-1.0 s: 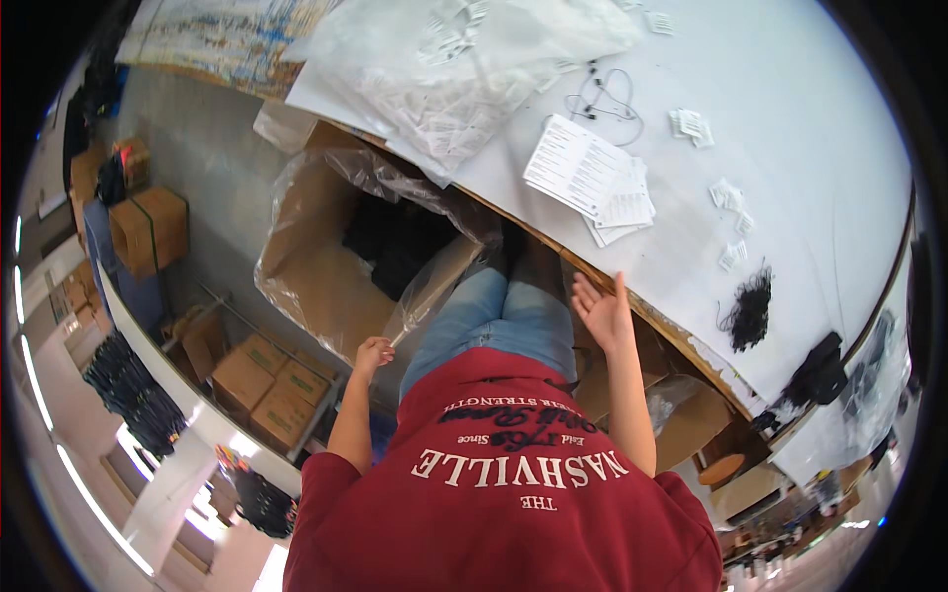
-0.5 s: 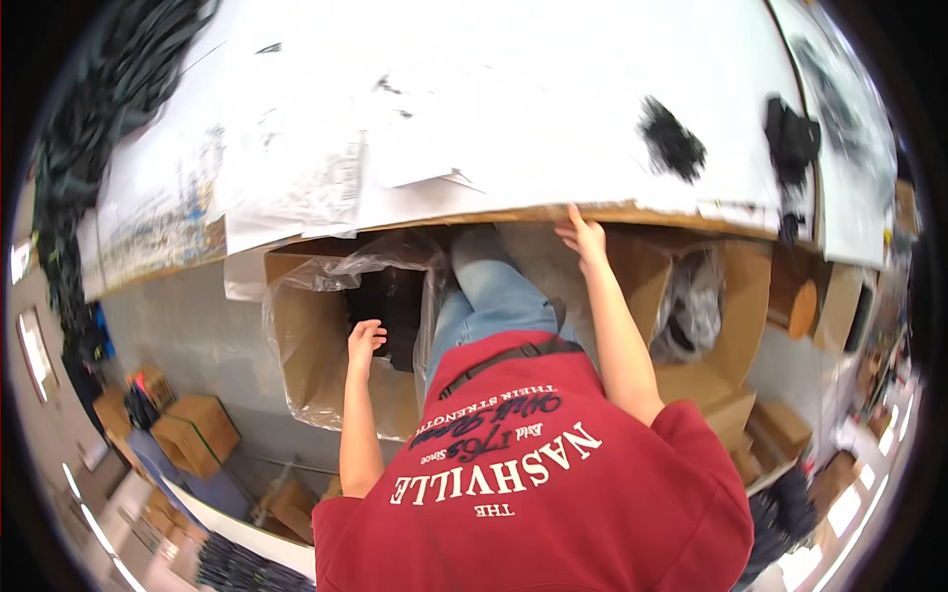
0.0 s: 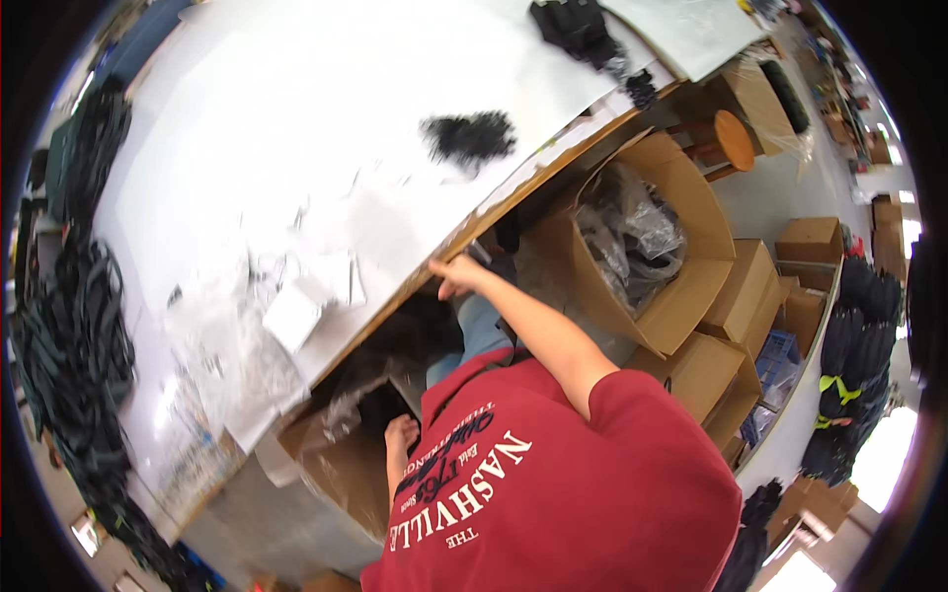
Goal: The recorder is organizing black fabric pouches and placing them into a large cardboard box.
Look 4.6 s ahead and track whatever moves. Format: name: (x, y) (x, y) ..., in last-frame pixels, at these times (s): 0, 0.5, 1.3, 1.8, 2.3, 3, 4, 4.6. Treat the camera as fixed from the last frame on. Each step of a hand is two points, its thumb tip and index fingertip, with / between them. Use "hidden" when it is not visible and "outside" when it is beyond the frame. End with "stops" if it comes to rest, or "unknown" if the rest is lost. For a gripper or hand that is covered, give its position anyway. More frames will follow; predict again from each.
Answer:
black fabric pouch: hidden (539, 25) (539, 25) (471, 36) (442, 47) (438, 57) stops
black fabric pouch: hidden (560, 25) (560, 25) (515, 43) (470, 47) (480, 18) stops
black fabric pouch: hidden (566, 25) (566, 25) (566, 25) (566, 25) (519, 15) (496, 13) (496, 13)
black fabric pouch: hidden (585, 28) (585, 28) (585, 28) (585, 28) (585, 28) (558, 27) (477, 65)
left hand: (408, 418)/(411, 416) (437, 339)/(439, 341) (522, 38)/(511, 44) (481, 57)/(456, 50) (478, 63)/(443, 49) (475, 68)/(445, 51) (485, 71)/(476, 52) (499, 67)/(487, 43)
right hand: (426, 267)/(436, 281) (584, 75)/(586, 70) (616, 49)/(609, 47) (531, 73)/(519, 73) (490, 105)/(480, 91) (525, 55)/(529, 35) (569, 31)/(575, 19) (496, 75)/(481, 64)

